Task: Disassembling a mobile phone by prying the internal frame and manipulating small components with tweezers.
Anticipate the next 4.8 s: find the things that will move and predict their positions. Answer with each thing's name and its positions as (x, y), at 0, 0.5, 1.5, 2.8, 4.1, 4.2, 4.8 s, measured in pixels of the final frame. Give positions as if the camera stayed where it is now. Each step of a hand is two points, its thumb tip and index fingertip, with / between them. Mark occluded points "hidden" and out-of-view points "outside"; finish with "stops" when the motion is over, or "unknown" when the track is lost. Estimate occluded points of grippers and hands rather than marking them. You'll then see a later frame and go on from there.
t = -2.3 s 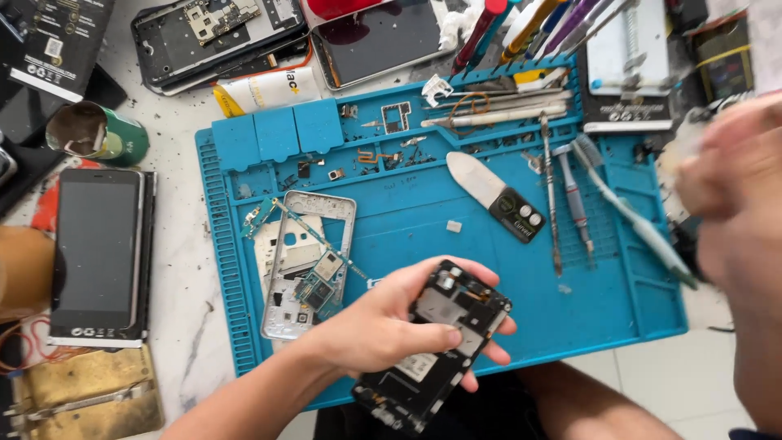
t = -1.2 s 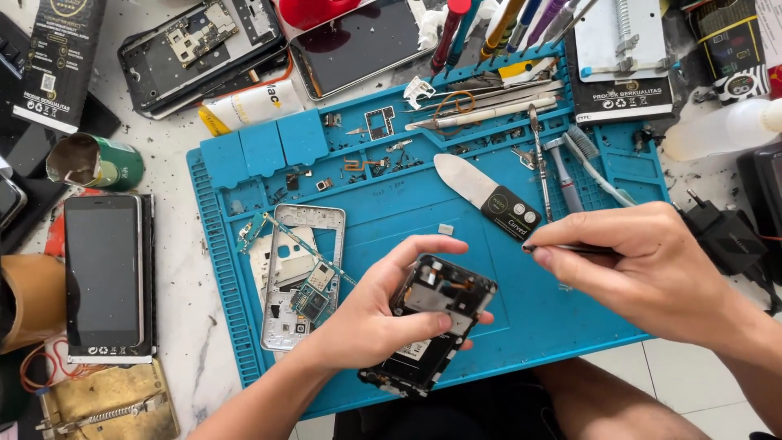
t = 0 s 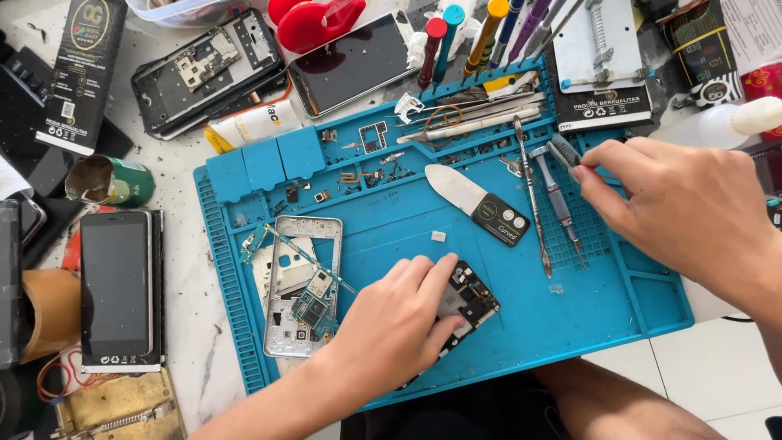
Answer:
black phone internal frame: (455, 312) (426, 311) (422, 320) (434, 331) stops
left hand: (463, 321)/(455, 255) (431, 301)/(413, 263) (427, 310)/(405, 290) (434, 323)/(431, 277) (442, 325)/(446, 272) (443, 326)/(447, 274) (445, 326)/(451, 282)
right hand: (582, 170)/(599, 170) (555, 209)/(548, 172) (470, 286)/(441, 255) (464, 287)/(450, 269) (474, 294)/(447, 260) stops

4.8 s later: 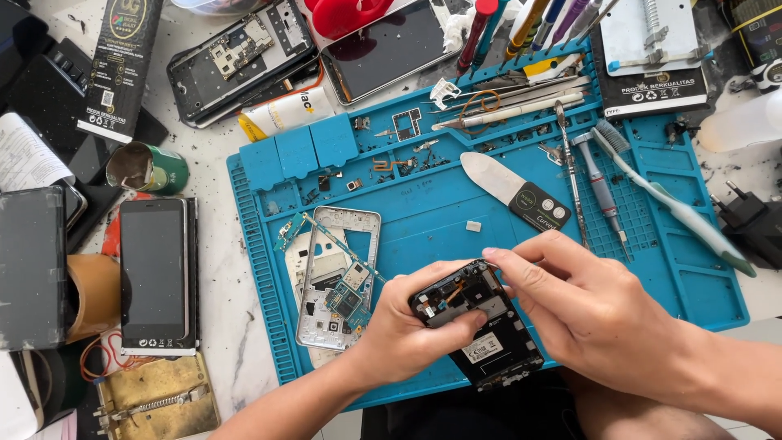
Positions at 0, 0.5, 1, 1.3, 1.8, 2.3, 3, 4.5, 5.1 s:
black phone internal frame: (478, 324) (478, 340) (478, 344) (477, 353) (473, 368) (472, 351) (473, 332) (471, 329) (465, 331)
metal tweezers: hidden (582, 274) (546, 298) (538, 305) (557, 300) (589, 269) (565, 321) hidden (572, 298)
left hand: (483, 317)/(490, 272) (490, 332)/(510, 284) (486, 333)/(504, 286) (488, 335)/(503, 288) (487, 343)/(506, 302) (489, 344)/(518, 305) (492, 331)/(510, 285) (486, 324)/(504, 283) (479, 331)/(448, 305)
right hand: (521, 284)/(491, 255) (536, 288)/(529, 265) (526, 298)/(516, 276) (528, 315)/(516, 277) (533, 319)/(521, 289) (566, 282)/(531, 262) (572, 329)/(526, 290) (539, 305)/(508, 277) (537, 304)/(515, 304)

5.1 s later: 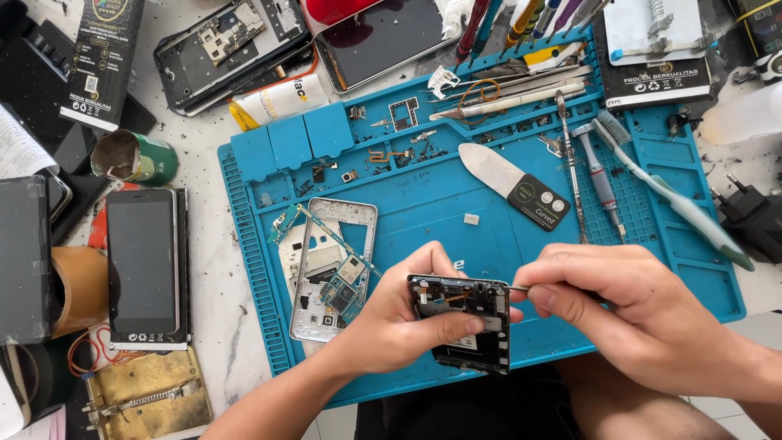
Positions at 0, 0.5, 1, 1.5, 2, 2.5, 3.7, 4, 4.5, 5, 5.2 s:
black phone internal frame: (464, 324) (456, 332) (445, 322) (447, 325) (444, 331) (446, 294) (421, 322) (418, 330) (400, 328) stops
metal tweezers: (574, 291) (554, 290) (553, 263) (544, 256) (538, 257) (553, 271) (476, 313) (471, 322) (466, 327) stops
left hand: (479, 324)/(447, 297) (469, 312)/(475, 268) (456, 284)/(464, 248) (458, 286)/(465, 254) (453, 285)/(466, 256) (455, 290)/(445, 262) (462, 320)/(417, 314) (453, 332)/(404, 322) (421, 333)/(387, 324) (416, 342)/(384, 323) (419, 342)/(383, 324)
right hand: (538, 296)/(515, 296) (546, 288)/(521, 297) (517, 280)/(497, 278) (502, 270)/(486, 270) (494, 272)/(481, 271) (500, 274)/(490, 268) (464, 312)/(443, 306) (455, 323)/(439, 317) (441, 329)/(436, 313) (443, 330)/(431, 318) (445, 330)/(432, 318)

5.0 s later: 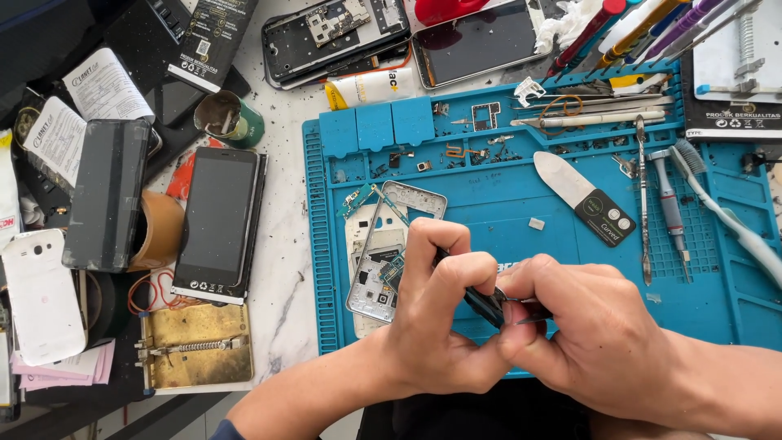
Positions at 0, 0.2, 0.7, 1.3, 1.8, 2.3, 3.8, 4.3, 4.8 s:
black phone internal frame: (481, 301) (481, 301) (501, 250) (512, 306) (506, 310) (493, 271) (470, 247) (509, 204) (500, 212)
metal tweezers: (538, 315) (538, 315) (580, 233) (603, 253) (599, 248) (598, 269) (570, 315) (629, 266) (615, 276)
left hand: (514, 308)/(486, 285) (515, 309)/(487, 285) (521, 263)/(464, 168) (516, 285)/(527, 235) (509, 278)/(532, 232) (493, 244)/(497, 207) (499, 271)/(454, 206) (492, 246)/(468, 167) (481, 229)/(475, 175)
right hand: (517, 313)/(507, 298) (519, 313)/(508, 300) (545, 216)/(547, 237) (553, 238)/(554, 256) (555, 237)/(550, 247) (548, 293)/(544, 295) (534, 325)/(522, 295) (605, 251)/(582, 247) (589, 247)/(570, 255)

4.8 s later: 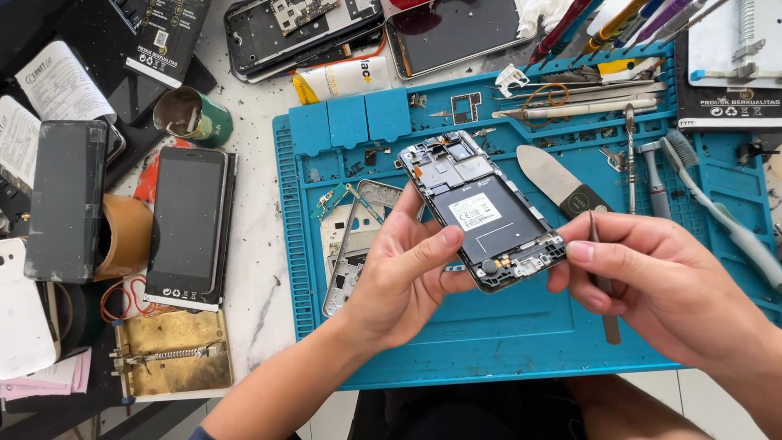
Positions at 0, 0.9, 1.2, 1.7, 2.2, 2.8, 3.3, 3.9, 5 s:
black phone internal frame: (481, 210) (490, 218) (490, 216) (474, 208) (547, 253) (539, 262) (515, 305) (515, 297) (531, 313)
metal tweezers: (602, 276) (608, 282) (633, 264) (603, 304) (729, 204) (663, 247) (610, 290) hidden hidden
left hand: (457, 234)/(454, 171) (456, 236)/(465, 179) (457, 245)/(457, 176) (470, 247)/(459, 181) (359, 215)/(487, 230) (510, 286)/(518, 255) (522, 303)/(540, 276) (523, 296)/(539, 262) (507, 344)/(537, 285)
right hand: (576, 246)/(556, 254) (575, 261)/(554, 265) (620, 270)/(582, 207) (587, 317)/(556, 288) (667, 227)/(649, 191) (619, 281)/(601, 239) (637, 309)/(576, 250) (607, 283)/(577, 248) unknown

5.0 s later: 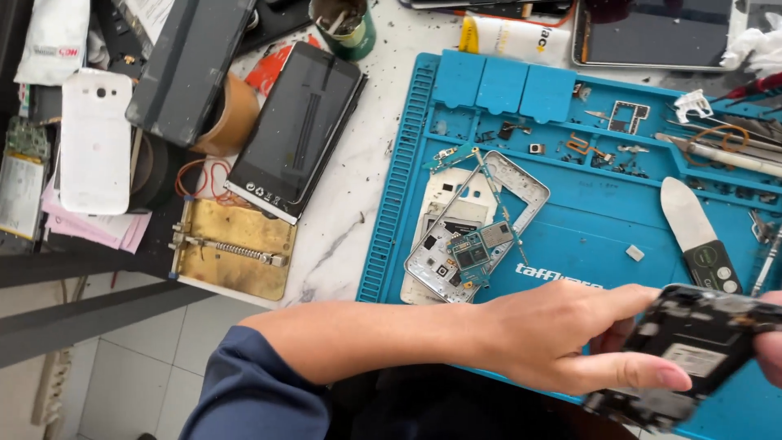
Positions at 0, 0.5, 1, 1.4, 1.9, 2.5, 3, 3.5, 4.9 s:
black phone internal frame: (678, 357) (631, 355) (631, 337) (641, 343) (657, 350) (664, 355) (662, 363) (665, 363) (670, 365)
left hand: (664, 381)/(671, 330) (662, 359)/(654, 343) (647, 311)/(628, 323) (659, 322)/(668, 317) (672, 344)/(703, 313) (677, 351)/(711, 320) (672, 363)/(709, 325) (668, 374)/(716, 337) (667, 372)/(710, 339)

